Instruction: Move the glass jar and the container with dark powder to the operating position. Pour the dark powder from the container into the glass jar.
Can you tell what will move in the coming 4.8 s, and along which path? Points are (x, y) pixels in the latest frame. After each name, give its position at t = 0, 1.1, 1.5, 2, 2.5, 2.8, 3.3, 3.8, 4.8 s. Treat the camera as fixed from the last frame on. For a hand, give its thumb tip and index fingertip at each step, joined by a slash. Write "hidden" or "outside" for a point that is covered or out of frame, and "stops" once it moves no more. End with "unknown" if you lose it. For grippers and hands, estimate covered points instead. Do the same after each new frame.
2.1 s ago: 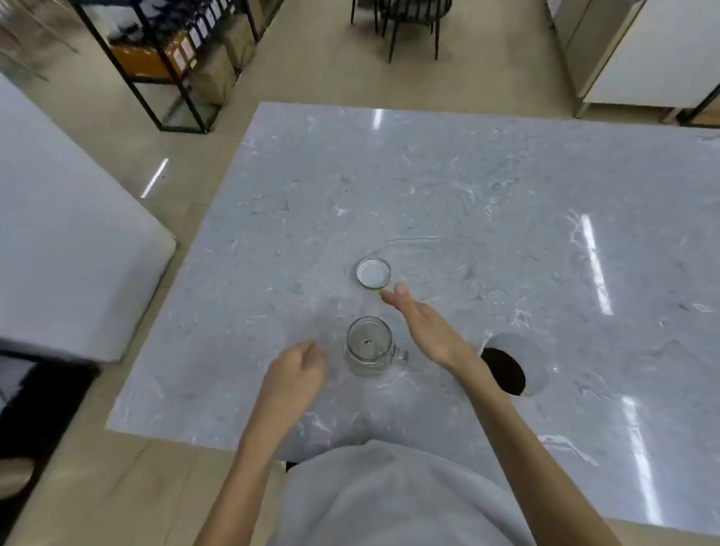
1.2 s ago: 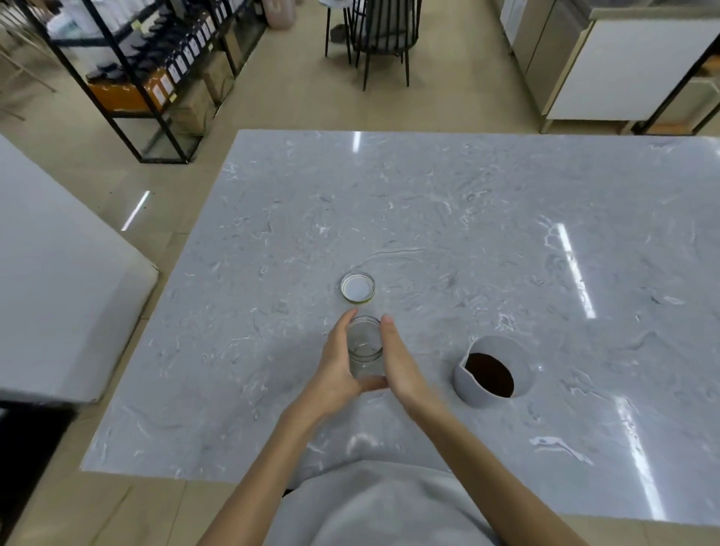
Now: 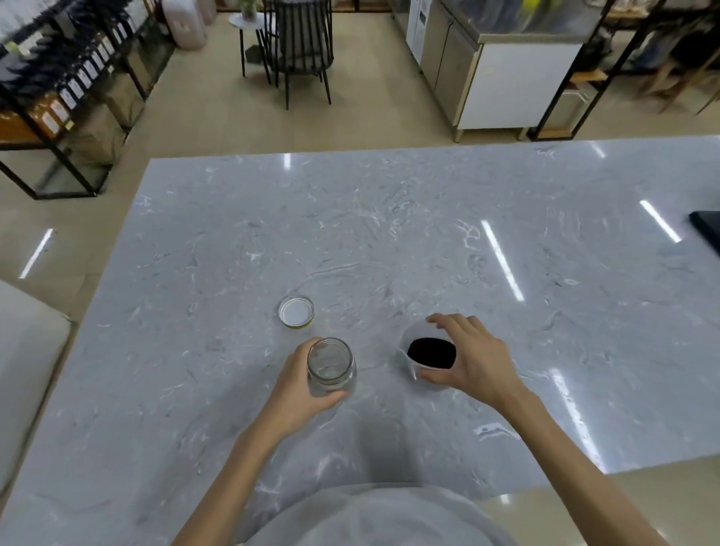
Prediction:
glass jar with handle: (331, 367) (362, 306) (410, 206) (428, 155) (442, 145) (450, 144) (454, 142) (452, 141) (465, 141)
translucent plastic measuring cup: (431, 352) (448, 287) (508, 118) (522, 15) outside outside outside outside outside
left hand: (345, 393)/(326, 341) (383, 330)/(364, 283) (433, 223)/(398, 180) (460, 160)/(414, 135) (482, 147)/(430, 120) (488, 143)/(433, 116) (495, 139)/(434, 115) (494, 135)/(434, 113) (517, 123)/(451, 107)
right hand: (416, 368)/(428, 318) (444, 296)/(441, 257) (484, 155)/(451, 114) (485, 93)/(436, 45) (508, 75)/(454, 32) (512, 64)/(456, 23) (535, 49)/(479, 6) (538, 47)/(482, 2) (554, 45)/outside

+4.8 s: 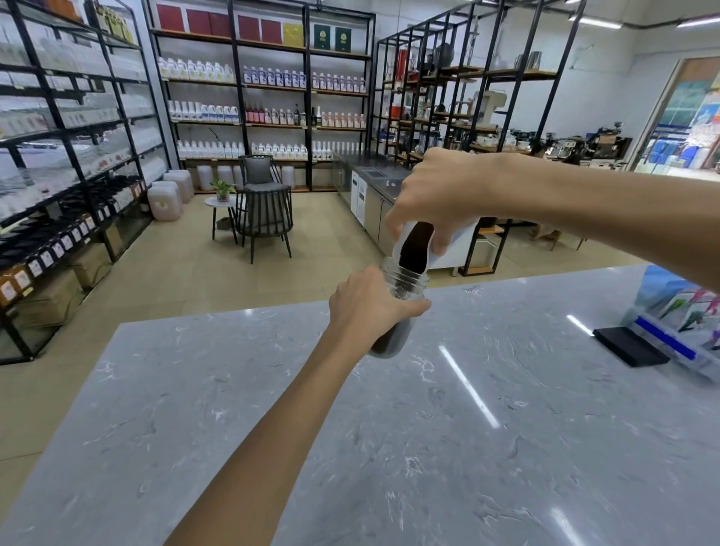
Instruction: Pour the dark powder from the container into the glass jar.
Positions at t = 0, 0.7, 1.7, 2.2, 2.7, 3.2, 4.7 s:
glass jar with handle: (398, 310) (396, 310) (415, 285) (415, 282) (414, 280) (409, 282) (393, 278)
translucent plastic measuring cup: (425, 236) (412, 191) (426, 140) (425, 134) (426, 137) (420, 139) (407, 125)
left hand: (429, 298)/(385, 287) (423, 277)/(405, 271) (440, 249)/(432, 245) (440, 247)/(431, 250) (437, 246)/(424, 249) (431, 249)/(418, 253) (417, 243)/(409, 245)
right hand: (438, 258)/(399, 232) (431, 230)/(383, 218) (446, 178)/(406, 171) (447, 174)/(404, 164) (446, 173)/(403, 165) (438, 173)/(395, 164) (427, 144)/(382, 146)

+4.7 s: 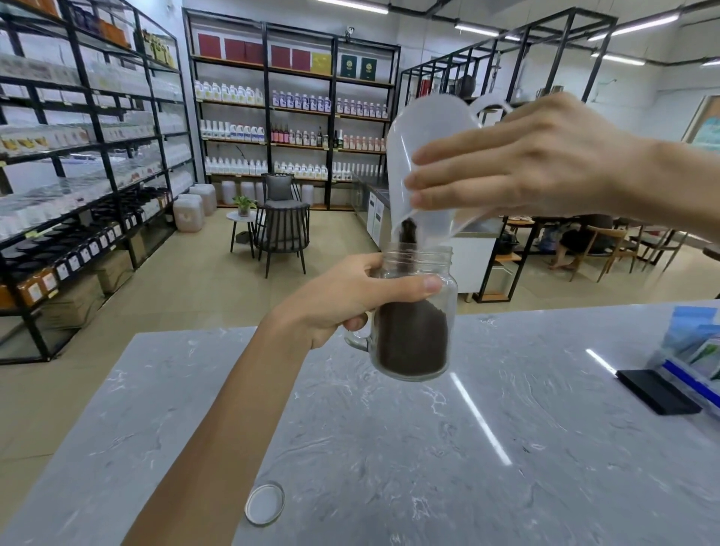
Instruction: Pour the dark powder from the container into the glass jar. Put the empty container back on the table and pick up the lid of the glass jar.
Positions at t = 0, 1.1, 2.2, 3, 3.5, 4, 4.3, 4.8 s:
glass jar with handle: (413, 316) (421, 324) (421, 327) (349, 392) outside outside outside outside
translucent plastic measuring cup: (434, 167) (456, 178) (480, 142) (418, 331) outside (400, 544) (406, 536) (380, 545)
left hand: (440, 284)/(429, 282) (455, 293)/(449, 283) (439, 295)/(446, 282) (375, 408)/(359, 352) outside outside outside outside/(279, 536)
right hand: (453, 185)/(409, 186) (470, 196)/(425, 199) (488, 193)/(472, 192) (409, 357)/(408, 275) outside/(376, 512) outside/(404, 506) outside/(418, 493) (332, 486)/(335, 457)

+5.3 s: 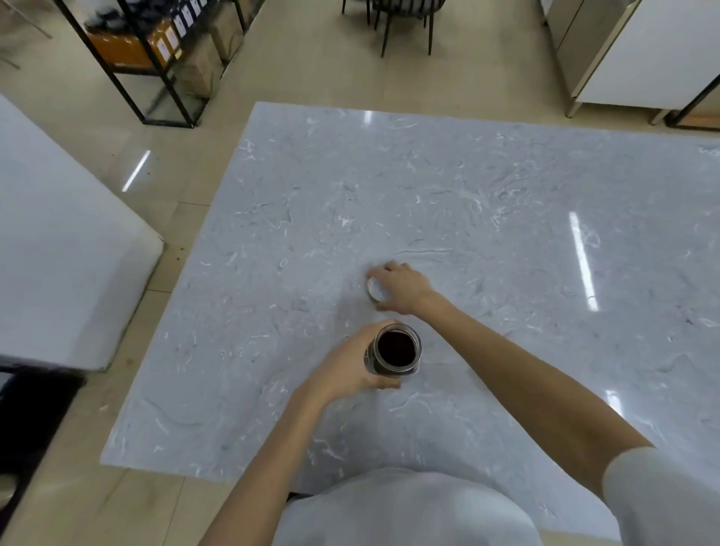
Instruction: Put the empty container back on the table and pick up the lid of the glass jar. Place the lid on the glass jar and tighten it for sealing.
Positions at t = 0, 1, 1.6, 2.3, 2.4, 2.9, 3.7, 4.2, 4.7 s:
glass jar with handle: (394, 350) (381, 352) (377, 355) stops
gold metal jar lid: (379, 288) (410, 341) (395, 346) (394, 345) (393, 346) stops
left hand: (406, 384)/(405, 319) (399, 385)/(401, 323) (400, 385)/(400, 326) (400, 384)/(398, 325) (400, 384)/(399, 325) (403, 381)/(403, 324) (390, 389)/(404, 328) stops
right hand: (376, 306)/(371, 271) (394, 363)/(411, 313) (385, 371)/(391, 317) (373, 369)/(397, 319) (383, 373)/(394, 320) (375, 376)/(405, 323) (386, 378)/(390, 325) (370, 374)/(401, 331) (376, 373)/(389, 319)

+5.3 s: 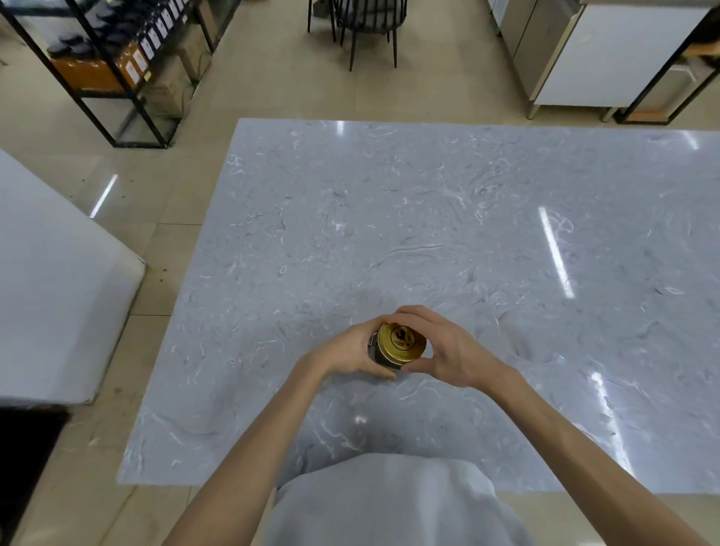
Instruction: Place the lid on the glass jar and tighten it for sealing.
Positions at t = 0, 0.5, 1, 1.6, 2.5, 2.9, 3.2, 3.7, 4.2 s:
glass jar with handle: (384, 350) (384, 355) (387, 351) (385, 350) hidden hidden hidden (381, 354) (392, 325)
gold metal jar lid: (401, 341) (398, 347) (403, 342) (400, 338) (394, 342) (387, 340) (381, 319) (383, 343) (390, 310)
left hand: (396, 378)/(402, 326) (396, 378)/(406, 330) (408, 377)/(410, 324) (414, 374)/(411, 323) (406, 356)/(404, 348) (392, 354)/(396, 330) (389, 350)/(380, 315) (393, 355)/(366, 298) (402, 342)/(400, 291)
right hand: (402, 368)/(387, 316) (402, 367)/(382, 323) (379, 367)/(411, 324) (402, 334)/(409, 307) (385, 326)/(386, 328) (376, 333)/(379, 326) (369, 315)/(385, 305) (400, 358)/(363, 292) (476, 343)/(505, 291)

